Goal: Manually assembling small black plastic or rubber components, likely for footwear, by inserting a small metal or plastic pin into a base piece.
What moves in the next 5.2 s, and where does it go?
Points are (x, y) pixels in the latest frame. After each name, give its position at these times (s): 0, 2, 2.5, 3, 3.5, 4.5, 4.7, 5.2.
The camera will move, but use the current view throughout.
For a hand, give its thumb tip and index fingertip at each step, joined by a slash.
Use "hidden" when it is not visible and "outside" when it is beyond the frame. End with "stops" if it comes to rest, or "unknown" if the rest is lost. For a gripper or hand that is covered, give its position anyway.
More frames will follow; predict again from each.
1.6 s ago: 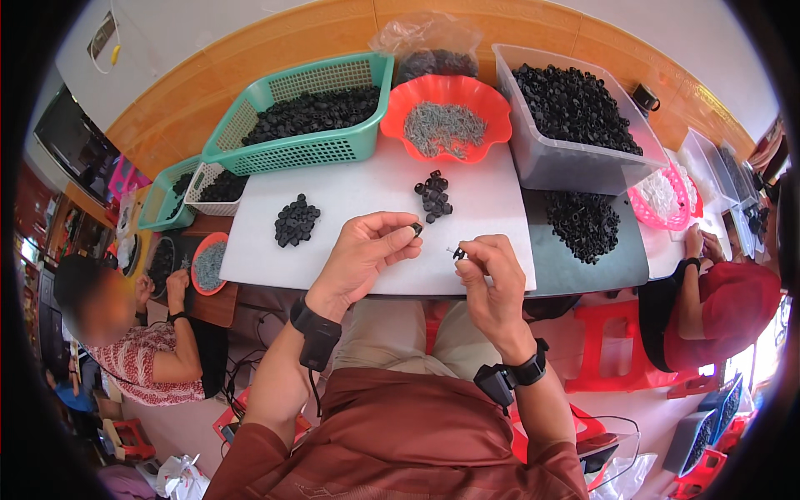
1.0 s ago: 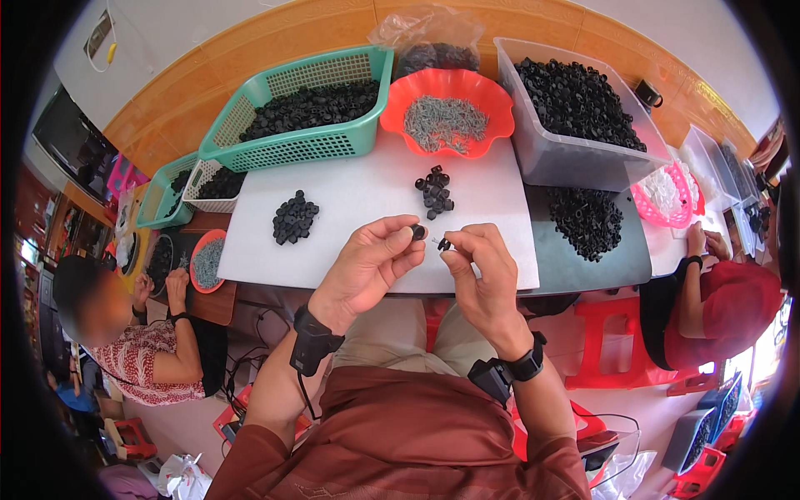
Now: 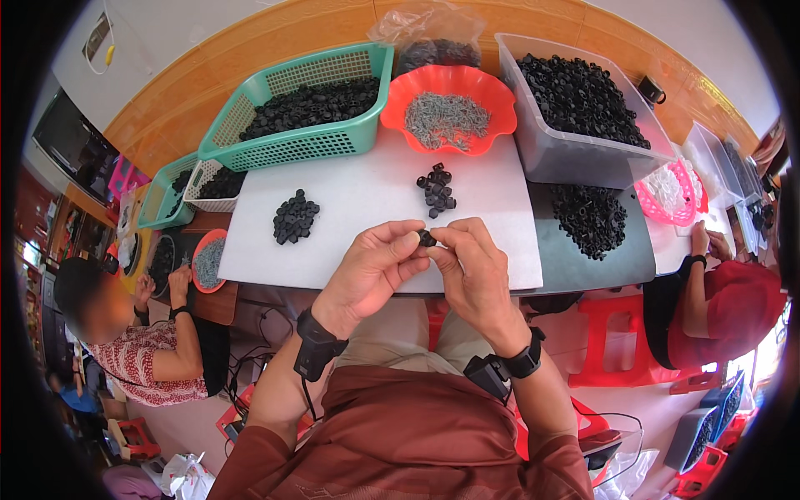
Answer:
black plastic cap: (424, 235) (441, 246) (433, 240) (426, 234) (404, 205) hidden hidden hidden
black plastic base with pin: (430, 241) (444, 249) (436, 242) (428, 235) (406, 205) hidden hidden hidden
left hand: (408, 238)/(421, 225) (430, 249)/(441, 241) (421, 240)/(432, 233) (429, 246)/(431, 227) (410, 215)/(406, 198) (414, 209)/(411, 186) (424, 216)/(425, 198) (435, 221)/(433, 206)
right hand: (430, 251)/(435, 234) (439, 258)/(447, 243) (431, 263)/(441, 238) (445, 246)/(452, 232) (448, 243)/(453, 234) (450, 245)/(453, 241) stops

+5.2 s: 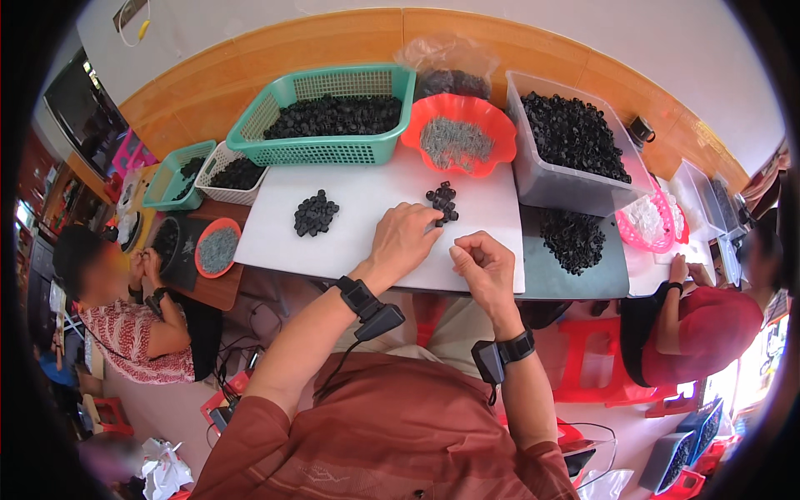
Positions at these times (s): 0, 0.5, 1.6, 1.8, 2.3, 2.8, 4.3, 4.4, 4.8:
bunch of small metal pins: hidden hidden hidden hidden hidden (474, 151) (492, 220) stops
right hand: (451, 250)/(454, 249) (461, 240)/(463, 240) (475, 156)/(468, 146) (476, 152)/(469, 144) (473, 150)/(475, 144) (474, 153)/(476, 147) (491, 230)/(489, 216) (491, 231)/(488, 214) (494, 232)/(493, 208)

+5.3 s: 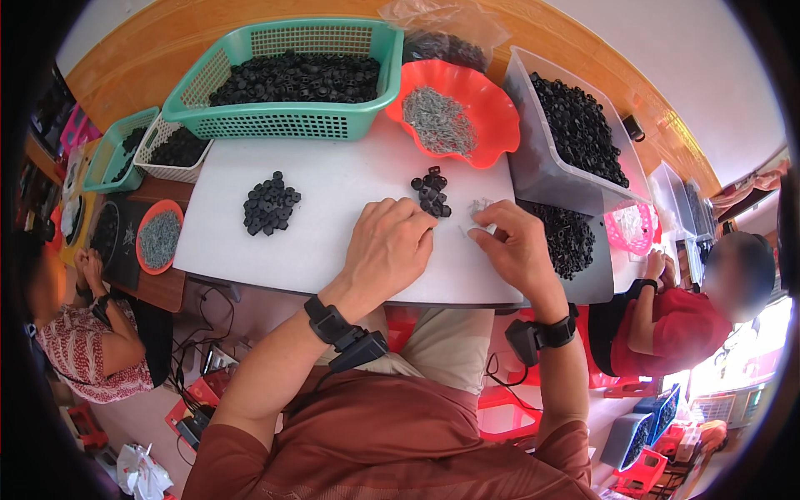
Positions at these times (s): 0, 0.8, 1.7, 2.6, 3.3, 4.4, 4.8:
black plastic base piece: hidden (428, 228) (432, 228) (479, 286) (486, 300) (493, 309) (486, 304)
small metal pin: hidden (453, 262) (469, 292) (484, 289) (485, 310) hidden hidden
left hand: (426, 233)/(429, 225) (444, 266)/(449, 254) (426, 244)/(426, 230) (463, 276)/(475, 271) (471, 292)/(482, 285) (479, 299)/(485, 296) (466, 291)/(473, 295)
right hand: (476, 236)/(478, 218) (458, 273)/(467, 258) (469, 299)/(475, 294) (483, 294)/(487, 291) (488, 312)/(497, 307) (482, 314)/(498, 291) (471, 311)/(485, 286)

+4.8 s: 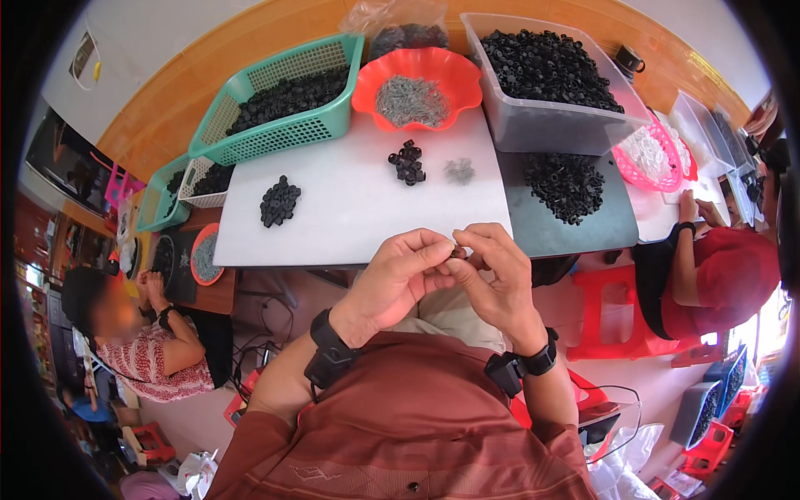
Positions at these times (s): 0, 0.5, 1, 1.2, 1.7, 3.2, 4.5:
black plastic base piece: (459, 252) (449, 248) (447, 248) (446, 248) (454, 236) (464, 232) (424, 225)
black plastic cap: hidden hidden hidden hidden hidden (396, 195) (415, 221)
left hand: (439, 243)/(450, 247) (430, 242)/(448, 230) (432, 240)/(445, 235) (432, 241)/(443, 236) (429, 225)/(438, 219) (400, 203)/(400, 189) (398, 217)/(414, 209)
right hand: (451, 263)/(455, 235) (448, 258)/(453, 233) (447, 257)/(450, 240) (445, 256)/(449, 240) (450, 244)/(459, 228) (463, 240)/(466, 227) (422, 236)/(426, 216)

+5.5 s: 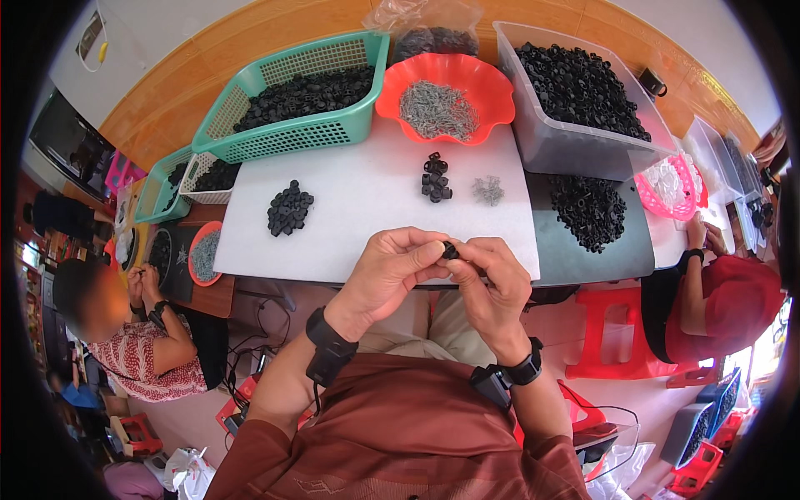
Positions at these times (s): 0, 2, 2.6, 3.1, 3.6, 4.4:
black plastic base piece: hidden hidden hidden (425, 200) (433, 228) (436, 232)
left hand: (433, 244)/(446, 242) (392, 160)/(388, 148) (422, 200)/(422, 185) (426, 205)/(427, 197) (434, 233)/(438, 223) (437, 237)/(441, 225)
right hand: (448, 262)/(456, 246) (456, 262)/(464, 248) (457, 260)/(460, 256) (476, 250)/(478, 246) (508, 201)/(509, 189) (509, 206)/(510, 199)

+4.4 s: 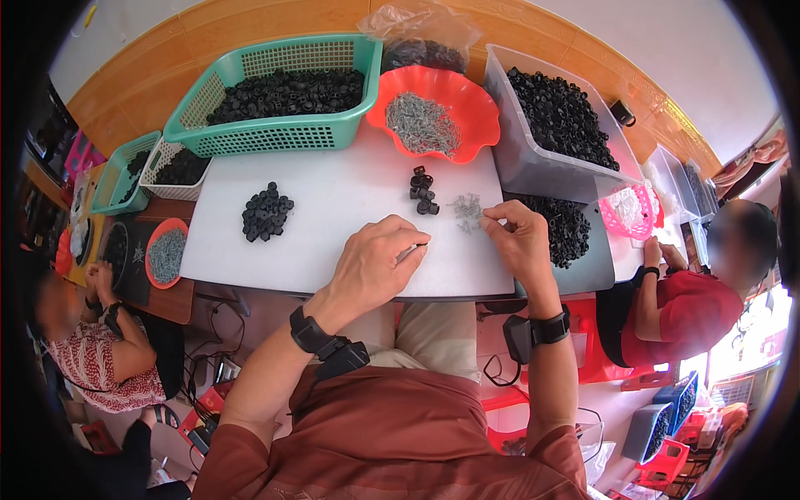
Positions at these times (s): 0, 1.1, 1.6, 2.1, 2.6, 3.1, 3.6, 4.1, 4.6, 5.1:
black plastic base piece: (420, 245) hidden hidden hidden (416, 239) (416, 239) (416, 239) (416, 239) (416, 241) (439, 262)
small metal pin: hidden (474, 227) (472, 245) (480, 253) (486, 259) (494, 256) (476, 280) (467, 289) (470, 275) (448, 265)
left hand: (419, 250)/(424, 238) (437, 253)/(438, 236) (466, 252)/(466, 242) (473, 255)/(469, 247) (478, 260)/(473, 257) (470, 257)/(472, 244) (465, 288)/(470, 279) (458, 291)/(458, 285) (412, 251)/(416, 232) (437, 271)/(435, 251)
right hand: (485, 222)/(486, 215) (484, 232)/(480, 228) (478, 248)/(472, 239) (488, 254)/(488, 237) (493, 255)/(498, 247) (503, 253)/(507, 249) (481, 279)/(480, 273) (473, 292)/(465, 286) (478, 279)/(472, 274) (455, 271)/(451, 266)

